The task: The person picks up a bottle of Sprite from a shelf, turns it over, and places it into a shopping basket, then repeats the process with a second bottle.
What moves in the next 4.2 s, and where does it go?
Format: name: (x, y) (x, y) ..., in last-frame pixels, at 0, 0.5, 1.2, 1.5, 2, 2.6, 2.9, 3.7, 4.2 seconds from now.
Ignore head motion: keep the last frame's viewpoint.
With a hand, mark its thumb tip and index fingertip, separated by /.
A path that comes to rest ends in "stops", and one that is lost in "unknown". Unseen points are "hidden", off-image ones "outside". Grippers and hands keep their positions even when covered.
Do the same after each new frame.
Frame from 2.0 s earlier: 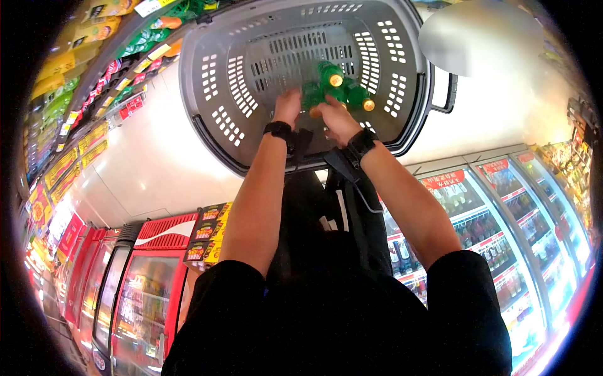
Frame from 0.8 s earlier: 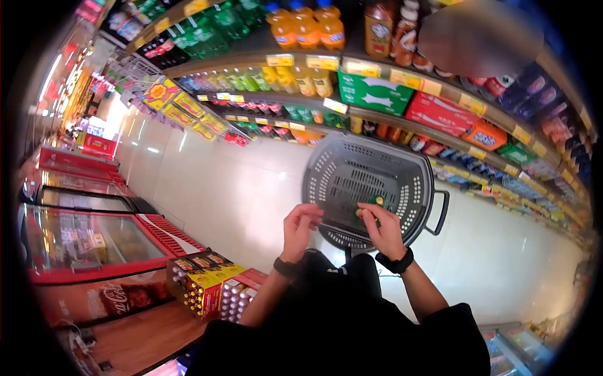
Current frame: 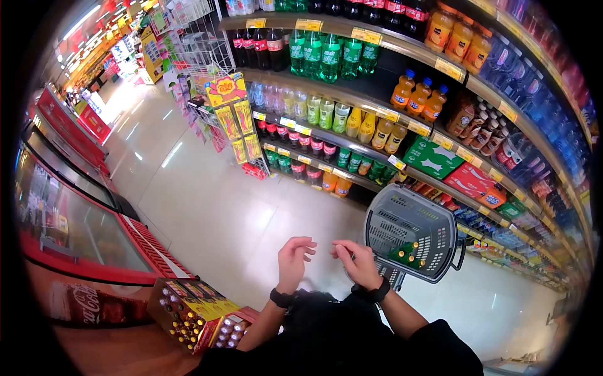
left hand: (302, 247)/(310, 240) (288, 224)/(294, 220) (286, 143)/(292, 140) (292, 121)/(298, 118) (296, 88)/(302, 87) (309, 74)/(313, 66) (319, 71)/(321, 59) (322, 67)/(322, 59) (325, 71)/(327, 58)
right hand: (338, 248)/(333, 243) (312, 229)/(306, 225) (317, 139)/(310, 140) (316, 127)/(311, 127) (305, 96)/(302, 98) (312, 88)/(312, 90) (325, 73)/(332, 68) (332, 64)/(342, 62) (330, 64)/(345, 64)

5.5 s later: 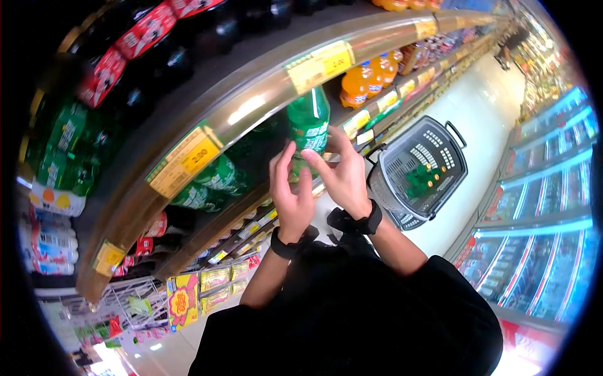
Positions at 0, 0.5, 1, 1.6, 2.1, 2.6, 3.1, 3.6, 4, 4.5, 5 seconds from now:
green Sprite bottle with yellow cap: (308, 124) (389, 147) (460, 174) (477, 177) (486, 170) (487, 163) (489, 161) (483, 173) (461, 176) (440, 183) (427, 188)
left hand: (304, 168)/(292, 145) (372, 182)/(365, 154) (441, 195)/(445, 171) (459, 193)/(463, 173) (471, 182)/(475, 164) (473, 174)/(477, 156) (475, 171)/(479, 155) (471, 171)/(471, 166) (449, 172)/(449, 173) (432, 175)/(430, 180) (422, 182)/(420, 184)
right hand: (305, 154)/(324, 130) (375, 175)/(398, 158) (448, 194)/(458, 186) (470, 197)/(474, 191) (475, 188)/(481, 185) (476, 178)/(484, 178) (479, 175)/(486, 174) (476, 185)/(479, 182) (456, 186)/(461, 185) (438, 193)/(438, 191) (431, 189)/(425, 195)

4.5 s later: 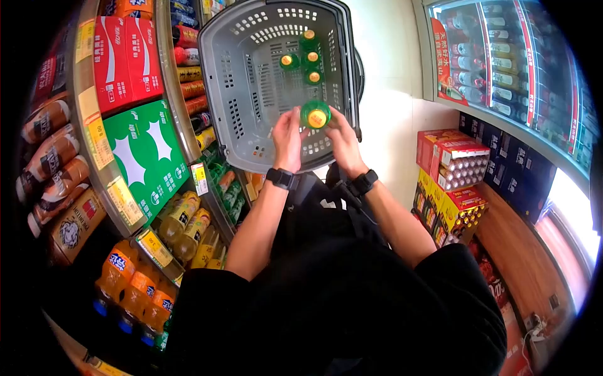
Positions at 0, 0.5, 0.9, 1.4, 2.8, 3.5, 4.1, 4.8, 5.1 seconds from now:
green Sprite bottle with yellow cap: (315, 115) (313, 107) (314, 103) (315, 101) (313, 88) stops
left hand: (294, 111)/(302, 110) (301, 98)/(302, 95) (301, 94)/(303, 92) (302, 94)/(304, 91) (299, 97)/(302, 93) (283, 156)/(290, 140) (243, 283)/(241, 266) (261, 344)/(255, 338) (263, 349)/(257, 345)
right hand: (328, 125)/(329, 107) (320, 100)/(323, 100) (320, 97)/(314, 99) (322, 97)/(312, 98) (325, 92)/(319, 101) (355, 115)/(341, 118) (270, 248)/(265, 239) (272, 334)/(271, 326) (269, 340)/(268, 334)

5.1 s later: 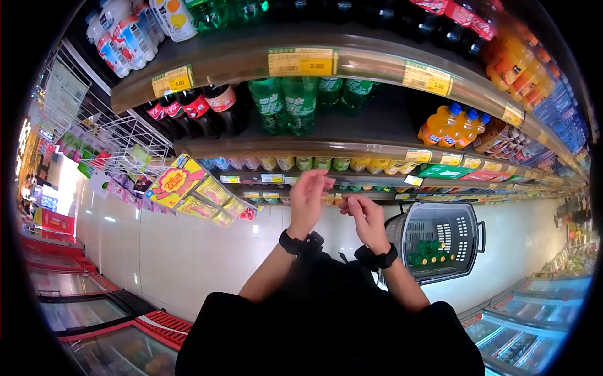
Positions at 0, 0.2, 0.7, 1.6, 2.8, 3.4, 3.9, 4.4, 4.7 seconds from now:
left hand: (321, 178)/(326, 172) (302, 175)/(303, 164) (275, 174)/(275, 161) (273, 181)/(278, 171) (297, 157)/(300, 151) (295, 144)/(292, 128) (297, 130)/(287, 110) (294, 127)/(285, 109) (305, 126)/(289, 106)
right hand: (350, 200)/(344, 198) (332, 193)/(324, 188) (303, 183)/(300, 174) (289, 192)/(285, 183) (322, 172)/(318, 161) (320, 147)/(329, 113) (307, 132)/(324, 97) (305, 118)/(322, 92) (306, 115)/(324, 93)

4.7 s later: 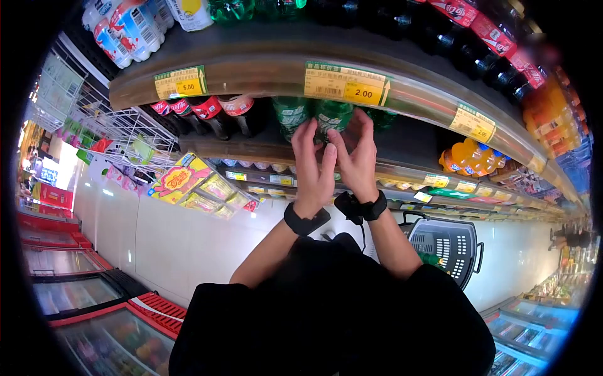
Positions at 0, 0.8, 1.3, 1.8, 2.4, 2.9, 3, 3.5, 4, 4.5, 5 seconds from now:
green Sprite bottle with yellow cap: (333, 120) (343, 132) (366, 155) (387, 212) (428, 313) (440, 344) (442, 343) (465, 322) (478, 307) (480, 309) (466, 317)
left hand: (331, 147)/(314, 121) (337, 163)/(325, 134) (345, 186)/(344, 169) (367, 223)/(371, 205) (413, 323)/(423, 309) (428, 351)/(437, 341) (430, 351)/(441, 340) (455, 329)/(462, 317) (472, 313)/(477, 300) (473, 321)/(476, 309) (462, 331)/(462, 319)
right hand: (333, 133)/(354, 109) (341, 150)/(362, 126) (356, 182)/(380, 164) (377, 238)/(405, 225) (414, 332)/(436, 324) (426, 359)/(443, 352) (429, 358)/(445, 352) (455, 336)/(468, 329) (471, 320)/(482, 311) (476, 326)/(486, 313) (466, 333)/(475, 316)

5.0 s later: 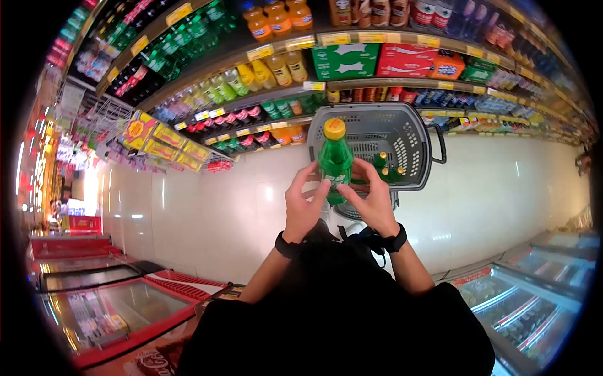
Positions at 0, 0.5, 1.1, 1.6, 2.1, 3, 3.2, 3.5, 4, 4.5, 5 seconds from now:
green Sprite bottle with yellow cap: (335, 163) (357, 159) (337, 134) (324, 129) (334, 124) (339, 148) (341, 154) (342, 162) (341, 177) (341, 182) (342, 181)
left hand: (328, 182)/(318, 161) (348, 172)/(342, 153) (328, 143)/(325, 129) (315, 139)/(312, 125) (323, 130)/(321, 119) (326, 140)/(330, 144) (329, 144)/(332, 151) (334, 148)/(336, 158) (338, 166)/(339, 168) (342, 167)/(342, 171) (343, 168)/(342, 173)
right hand: (341, 188)/(352, 159) (359, 178)/(370, 158) (343, 152)/(354, 133) (330, 145)/(341, 129) (338, 139)/(346, 119) (346, 152)/(347, 148) (352, 143)/(345, 152) (351, 147)/(344, 156) (342, 164)/(342, 172) (341, 164)/(347, 182) (341, 164)/(347, 181)

